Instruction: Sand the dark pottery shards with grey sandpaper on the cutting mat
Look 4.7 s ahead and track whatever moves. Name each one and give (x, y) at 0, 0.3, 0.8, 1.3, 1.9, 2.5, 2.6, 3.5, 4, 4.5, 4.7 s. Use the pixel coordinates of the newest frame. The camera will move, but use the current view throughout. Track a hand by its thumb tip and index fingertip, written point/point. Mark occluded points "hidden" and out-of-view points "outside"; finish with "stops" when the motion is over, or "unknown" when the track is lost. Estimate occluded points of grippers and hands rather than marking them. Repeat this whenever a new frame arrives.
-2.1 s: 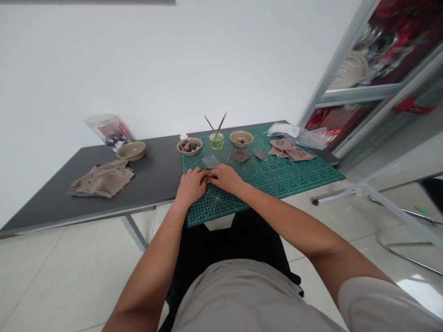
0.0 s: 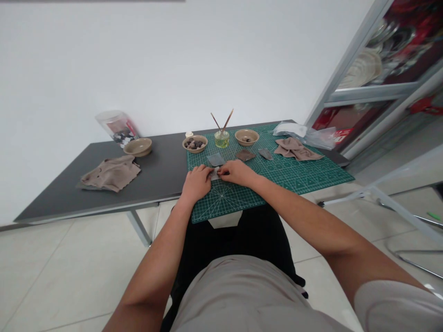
small dark pottery shard: (219, 172) (214, 171) (213, 170) (214, 171) (213, 171) (216, 168) (219, 169) (212, 171) (214, 176) (200, 173) (192, 172)
left hand: (209, 176)/(214, 171) (209, 175)/(213, 172) (209, 175)/(212, 173) (208, 176)/(212, 172) (207, 176)/(211, 172) (207, 176)/(211, 172) (207, 176)/(212, 172) (207, 176)/(212, 172) (208, 176)/(213, 172) (205, 171)/(205, 171) (199, 168)/(197, 168)
right hand: (220, 177)/(218, 179) (215, 174)/(214, 176) (215, 174)/(214, 176) (216, 174)/(214, 176) (215, 175)/(213, 176) (217, 170)/(215, 170) (219, 172)/(217, 173) (214, 174)/(214, 175) (216, 177)/(215, 179) (211, 177)/(207, 166) (209, 177)/(209, 172)

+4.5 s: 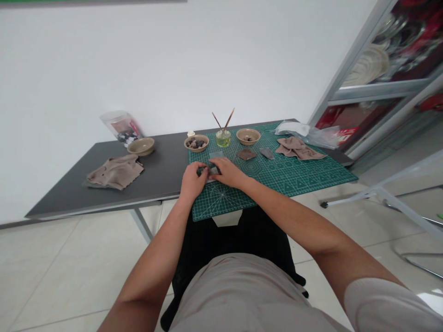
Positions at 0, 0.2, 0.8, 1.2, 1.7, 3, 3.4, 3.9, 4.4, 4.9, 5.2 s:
grey sandpaper piece: (212, 173) (210, 174) (224, 167) (220, 169) (221, 171) (222, 173) (223, 173) (222, 173) (226, 169) (226, 165) (224, 168)
small dark pottery shard: (201, 172) (193, 171) (206, 169) (212, 168) hidden hidden hidden hidden (214, 166) (218, 168) hidden
left hand: (205, 170)/(206, 170) (200, 167)/(198, 167) (209, 169)/(207, 169) (215, 170)/(213, 169) (213, 170)/(213, 170) (212, 173)/(215, 174) (212, 174)/(215, 175) (212, 174)/(214, 176) (215, 169)/(210, 167) (219, 172)/(217, 169) (215, 174)/(216, 173)
right hand: (211, 176)/(208, 165) (210, 176)/(210, 171) (221, 168)/(221, 166) (216, 174)/(217, 168) (212, 166)/(217, 164) (214, 166)/(224, 168) (214, 168)/(224, 168) (213, 171)/(224, 169) (220, 164)/(228, 162) (221, 165)/(227, 159) (218, 168)/(223, 161)

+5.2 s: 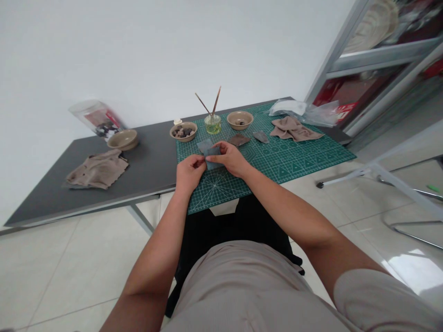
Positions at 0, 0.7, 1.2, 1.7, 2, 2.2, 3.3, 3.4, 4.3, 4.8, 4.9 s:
right hand: (206, 158)/(212, 149) (203, 161)/(214, 156) (203, 162)/(214, 157) (206, 158)/(217, 154) (206, 159)/(218, 155) (206, 159)/(218, 154) (207, 154)/(213, 152) (207, 155)/(213, 151) (205, 155)/(209, 154) (205, 158)/(207, 157) (205, 159)/(207, 157)

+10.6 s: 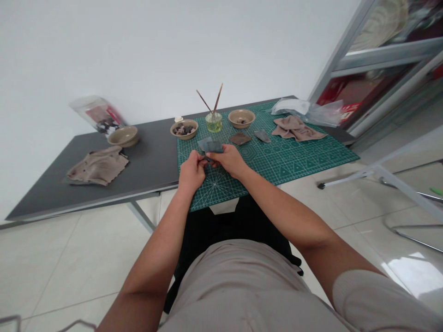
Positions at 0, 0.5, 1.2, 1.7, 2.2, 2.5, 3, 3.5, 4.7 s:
grey sandpaper piece: (214, 149) (213, 150) (206, 148) (204, 164) (206, 163) (201, 166) (204, 167) stops
small dark pottery shard: hidden hidden hidden hidden (213, 157) (206, 161) (203, 162) (209, 155) (203, 158)
left hand: (202, 162)/(202, 163) (202, 163)/(202, 163) (189, 153)/(188, 157) (192, 156)/(186, 157) (203, 165)/(204, 159) (203, 167)/(205, 163) (202, 166)/(202, 164) stops
right hand: (203, 155)/(209, 156) (203, 155)/(209, 156) (210, 155)/(202, 145) (204, 165)/(199, 152) (211, 163)/(207, 158) (207, 165)/(203, 161) (205, 165)/(203, 165) (209, 154)/(205, 151) (204, 156)/(204, 154)

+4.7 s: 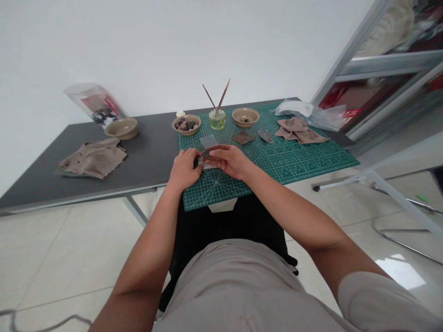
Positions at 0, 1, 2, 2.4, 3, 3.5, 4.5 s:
small dark pottery shard: (206, 155) (201, 167) (205, 163) (205, 162) (215, 161) (218, 159) (208, 153)
right hand: (207, 152)/(207, 150) (206, 170)/(199, 164) (206, 165)/(206, 166) (204, 164)/(205, 166) (214, 165)/(213, 166) (218, 164)/(215, 165) (209, 156)/(207, 157)

